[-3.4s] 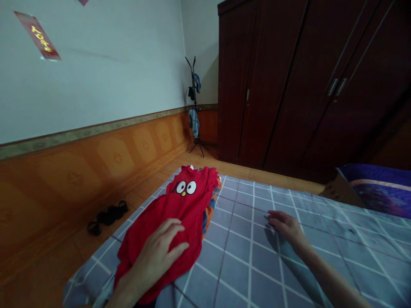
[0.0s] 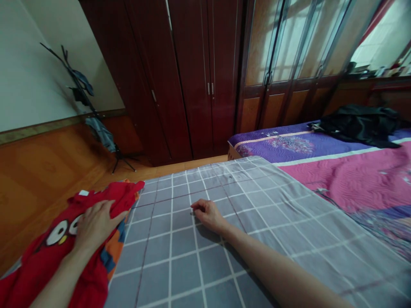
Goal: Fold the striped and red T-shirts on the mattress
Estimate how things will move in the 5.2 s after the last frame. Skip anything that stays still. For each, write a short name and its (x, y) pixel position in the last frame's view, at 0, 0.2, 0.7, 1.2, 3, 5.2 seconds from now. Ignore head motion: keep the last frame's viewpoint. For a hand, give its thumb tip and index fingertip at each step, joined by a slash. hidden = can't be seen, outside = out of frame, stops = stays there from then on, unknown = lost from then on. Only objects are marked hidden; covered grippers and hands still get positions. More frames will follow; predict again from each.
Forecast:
red T-shirt with cartoon eyes: (55, 261) (39, 268) (41, 284) (96, 269) (119, 278) (186, 232)
left hand: (122, 211)/(112, 206) (119, 207)/(117, 207) (129, 228)/(142, 225) (179, 248)/(180, 256) (70, 216)/(91, 196) (63, 283)/(64, 280)

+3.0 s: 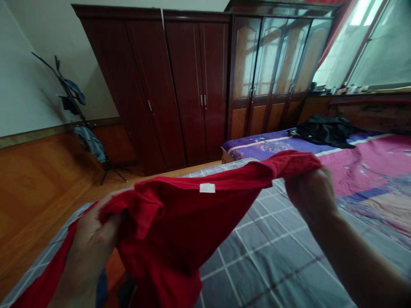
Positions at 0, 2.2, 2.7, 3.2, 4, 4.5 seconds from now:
red T-shirt with cartoon eyes: (186, 235) (206, 220) (207, 228) (208, 236) (204, 225) (204, 224)
left hand: (132, 199)/(135, 188) (116, 264)/(114, 263) unknown
right hand: (289, 161)/(294, 164) (312, 253)/(295, 256) unknown

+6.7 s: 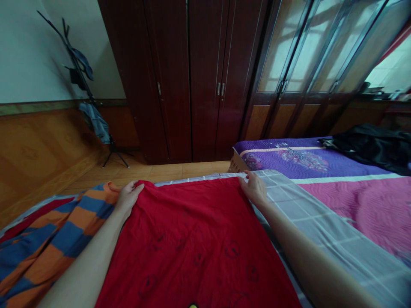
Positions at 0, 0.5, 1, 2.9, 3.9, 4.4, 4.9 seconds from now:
left hand: (145, 185)/(143, 182) (145, 185)/(145, 183) (146, 186)/(145, 183) (138, 188)/(134, 186) (149, 192)/(146, 189) (145, 184)/(146, 182) (147, 184)/(148, 177)
right hand: (241, 178)/(243, 174) (247, 183)/(247, 185) (240, 187)/(240, 190) unknown

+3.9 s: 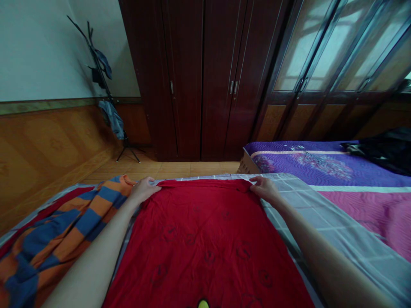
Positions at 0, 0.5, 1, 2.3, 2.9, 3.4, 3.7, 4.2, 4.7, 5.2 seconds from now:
left hand: (160, 188)/(157, 184) (157, 179)/(158, 178) (160, 179)/(160, 172) (184, 197)/(181, 183) (180, 198)/(178, 184) (170, 294)/(168, 248) (170, 302)/(167, 250) (168, 299)/(167, 249) (170, 305)/(170, 250) (166, 299)/(167, 249)

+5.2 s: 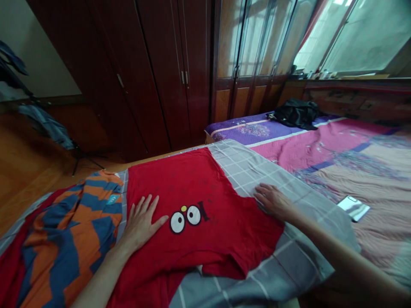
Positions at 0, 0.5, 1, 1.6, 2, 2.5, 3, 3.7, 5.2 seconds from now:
left hand: (163, 215)/(157, 197) (158, 307)/(168, 284) outside outside outside (112, 279)/(108, 286) (103, 276)/(108, 271) (98, 264)/(103, 264) (91, 298)/(86, 272)
right hand: (254, 196)/(252, 192) (266, 217)/(266, 219) (271, 217)/(269, 211) (255, 256)/(253, 263) (257, 259)/(247, 260) (237, 247)/(230, 245) outside outside outside

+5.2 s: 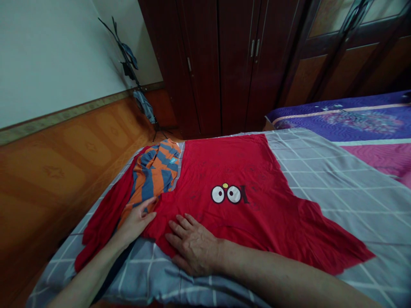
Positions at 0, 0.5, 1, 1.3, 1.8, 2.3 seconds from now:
left hand: (158, 212)/(157, 198) (155, 215)/(147, 221) (164, 206)/(161, 209) (164, 206)/(164, 203) (181, 202)/(183, 190) (185, 190)/(185, 190)
right hand: (172, 261)/(166, 236) (173, 266)/(179, 258) (162, 244)/(168, 216) (159, 249)/(165, 215) (194, 238)/(194, 228) (194, 235)/(193, 238)

